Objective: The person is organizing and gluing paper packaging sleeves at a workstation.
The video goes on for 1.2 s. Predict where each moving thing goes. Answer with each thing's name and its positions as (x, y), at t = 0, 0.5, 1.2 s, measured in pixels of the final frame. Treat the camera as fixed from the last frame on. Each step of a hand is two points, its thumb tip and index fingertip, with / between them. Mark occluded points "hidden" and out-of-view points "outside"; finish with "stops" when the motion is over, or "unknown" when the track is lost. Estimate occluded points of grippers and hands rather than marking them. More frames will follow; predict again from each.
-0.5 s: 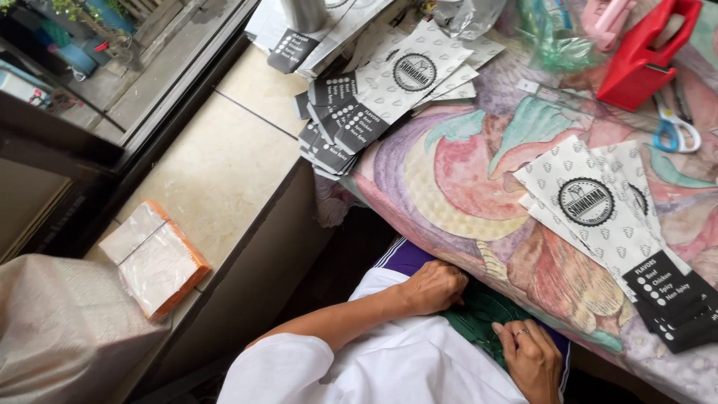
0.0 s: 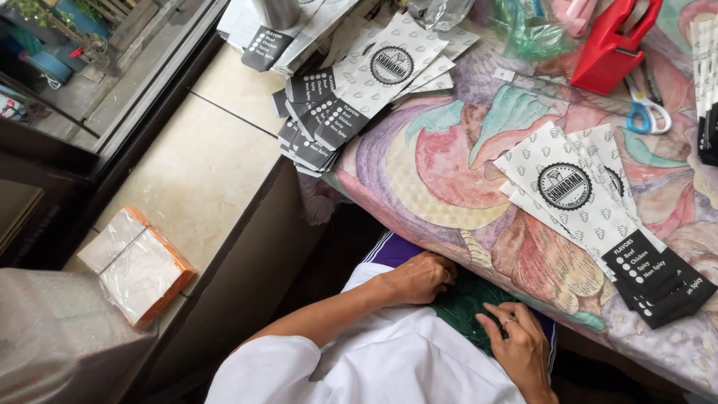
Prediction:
left hand: (443, 290)/(453, 285) (446, 287)/(439, 282) (538, 212)/(551, 160)
right hand: (480, 317)/(487, 306) (484, 317)/(511, 341) (590, 278)/(594, 273)

